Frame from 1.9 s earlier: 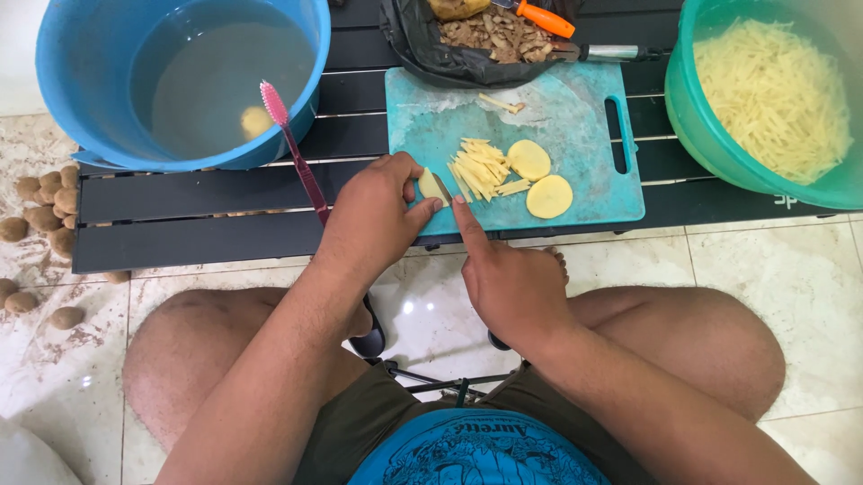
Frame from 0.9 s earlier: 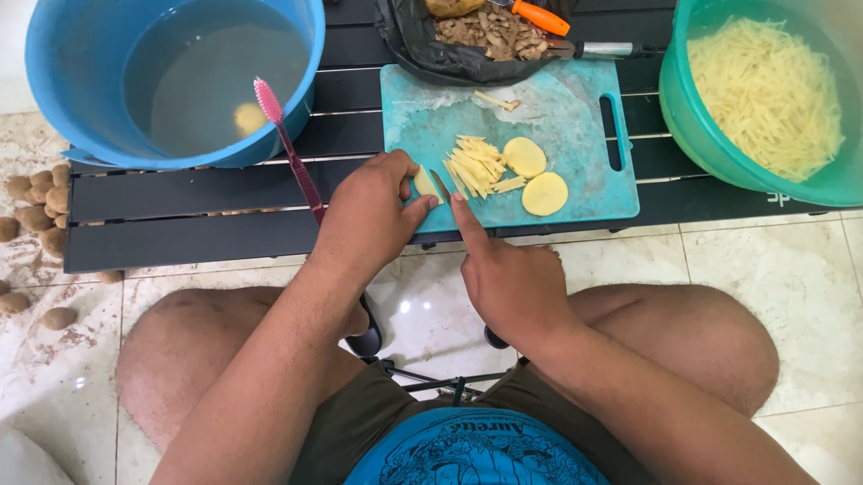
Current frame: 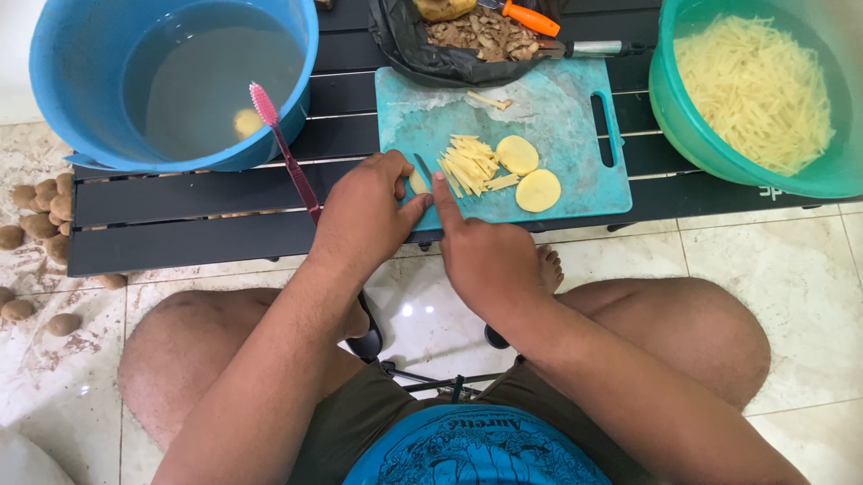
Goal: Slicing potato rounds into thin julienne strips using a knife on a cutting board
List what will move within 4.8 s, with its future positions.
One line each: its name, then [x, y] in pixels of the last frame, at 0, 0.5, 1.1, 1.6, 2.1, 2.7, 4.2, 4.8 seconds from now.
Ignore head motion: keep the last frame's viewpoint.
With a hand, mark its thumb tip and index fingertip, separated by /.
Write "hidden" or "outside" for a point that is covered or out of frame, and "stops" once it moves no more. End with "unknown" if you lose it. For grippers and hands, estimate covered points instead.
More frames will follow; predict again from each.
small knife with orange handle: [427, 172] [430, 191] [420, 176] [435, 184] [421, 180] [428, 187] [418, 174] [420, 174]
right hand: [452, 234]/[439, 178] [462, 254]/[440, 198] [447, 237]/[431, 177] [467, 249]/[450, 192] [445, 249]/[431, 190] [458, 250]/[442, 197] [444, 234]/[428, 176] [451, 231]/[432, 179]

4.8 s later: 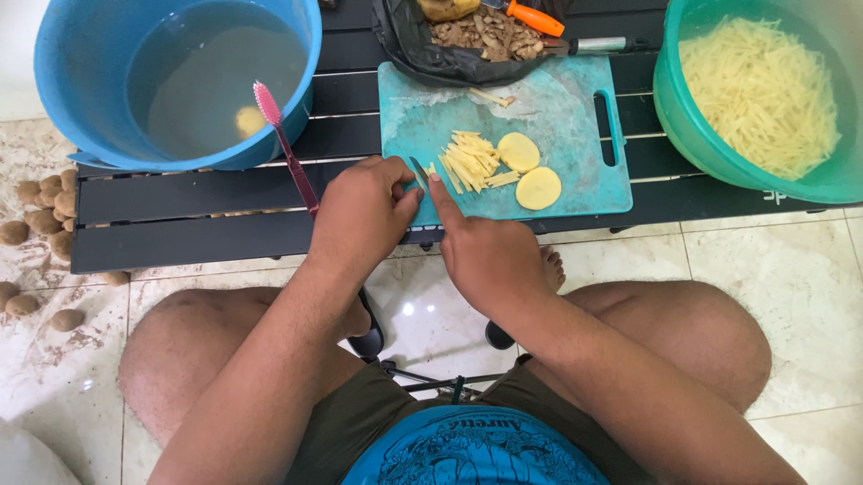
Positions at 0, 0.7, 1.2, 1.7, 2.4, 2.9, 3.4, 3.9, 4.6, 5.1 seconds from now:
small knife with orange handle: [422, 175] [425, 183] [426, 182] [425, 179] [515, 152] [581, 136] [593, 137] [592, 126] [545, 139] [566, 129]
round potato slice: [518, 151] [518, 151] [518, 151] [518, 151] [518, 151] [518, 151] [526, 155] [533, 90] [425, 171] [433, 182]
left hand: [412, 202]/[408, 188] [412, 202]/[408, 188] [412, 200]/[407, 191] [412, 197]/[407, 185] [429, 203]/[427, 180] [456, 195]/[448, 186] [512, 155]/[510, 128] [506, 96]/[508, 84] [421, 183]/[424, 145] [454, 190]/[438, 149]
right hand: [452, 232]/[434, 180] [456, 247]/[438, 191] [456, 246]/[438, 191] [456, 239]/[440, 186] [529, 182]/[510, 135] [597, 163]/[578, 120] [607, 160]/[593, 130] [601, 156]/[598, 125] [556, 155]/[536, 134] [585, 148]/[570, 126]

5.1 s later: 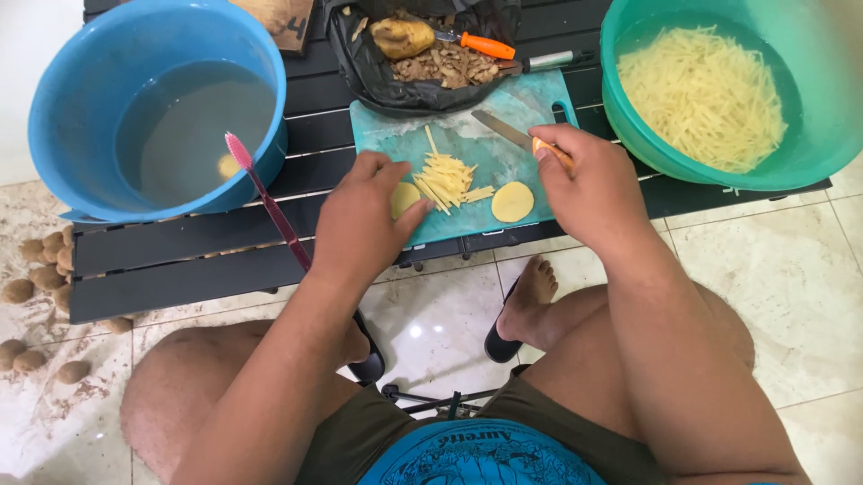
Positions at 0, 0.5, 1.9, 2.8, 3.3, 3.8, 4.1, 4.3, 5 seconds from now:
small knife with orange handle: [523, 140] [575, 108] [466, 184] [452, 209] [445, 231] [443, 227] [437, 211] [444, 215] [430, 211]
round potato slice: [405, 201] hidden [413, 212] stops
left hand: [424, 206]/[407, 169] [483, 112]/[482, 112] [408, 237]/[415, 196] [415, 238]/[401, 202] stops
right hand: [542, 156]/[528, 137] [601, 131]/[581, 103] [494, 231]/[469, 181] [481, 260]/[458, 215] [481, 302]/[459, 239] [476, 296]/[455, 236] [469, 279]/[450, 221] [474, 285]/[456, 225] [466, 275]/[444, 220]

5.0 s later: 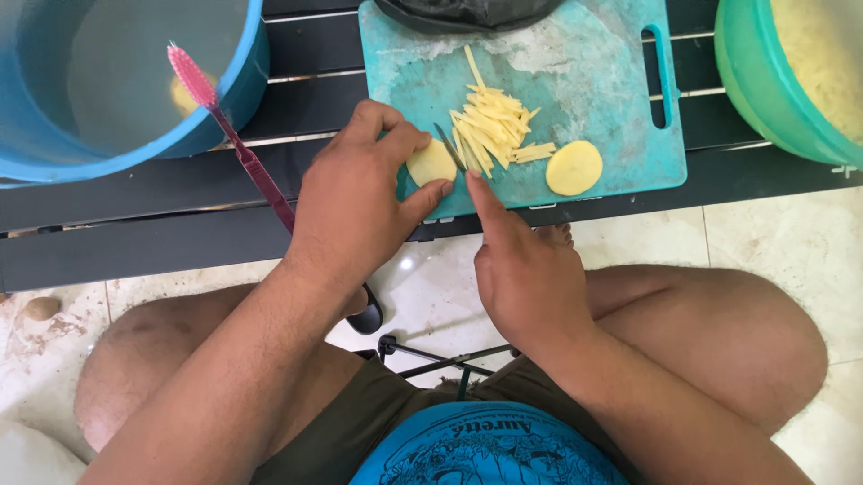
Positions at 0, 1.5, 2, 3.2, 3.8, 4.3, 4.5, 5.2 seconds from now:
small knife with orange handle: [457, 160] [461, 175] [451, 158] [454, 175] [437, 156] [443, 148] [450, 159] [439, 159]
right hand: [494, 247]/[477, 177] [497, 262]/[481, 194] [488, 246]/[473, 176] [491, 265]/[473, 193] [468, 247]/[459, 172] [476, 240]/[465, 165] [485, 256]/[471, 181] [475, 253]/[462, 178]

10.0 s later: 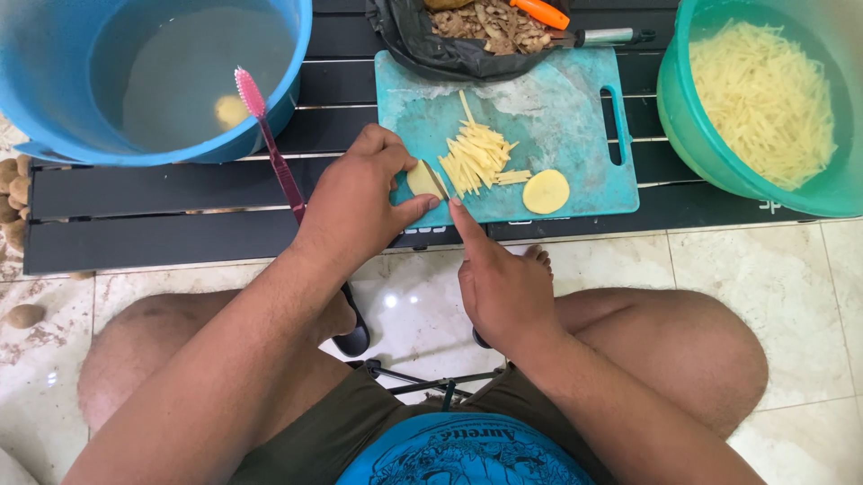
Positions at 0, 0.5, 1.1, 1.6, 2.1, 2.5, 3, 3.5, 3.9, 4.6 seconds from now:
small knife with orange handle: [441, 187] [440, 171] [440, 187] [432, 176] [442, 185] [438, 184] [429, 174] [443, 188] [437, 189] [428, 174]
right hand: [474, 259]/[454, 202] [471, 245]/[455, 182] [474, 259]/[454, 201] [467, 244]/[448, 184] [477, 258]/[455, 200] [473, 257]/[452, 199] [461, 247]/[444, 190] [478, 260]/[461, 202] [471, 259]/[453, 201] [462, 245]/[443, 188]

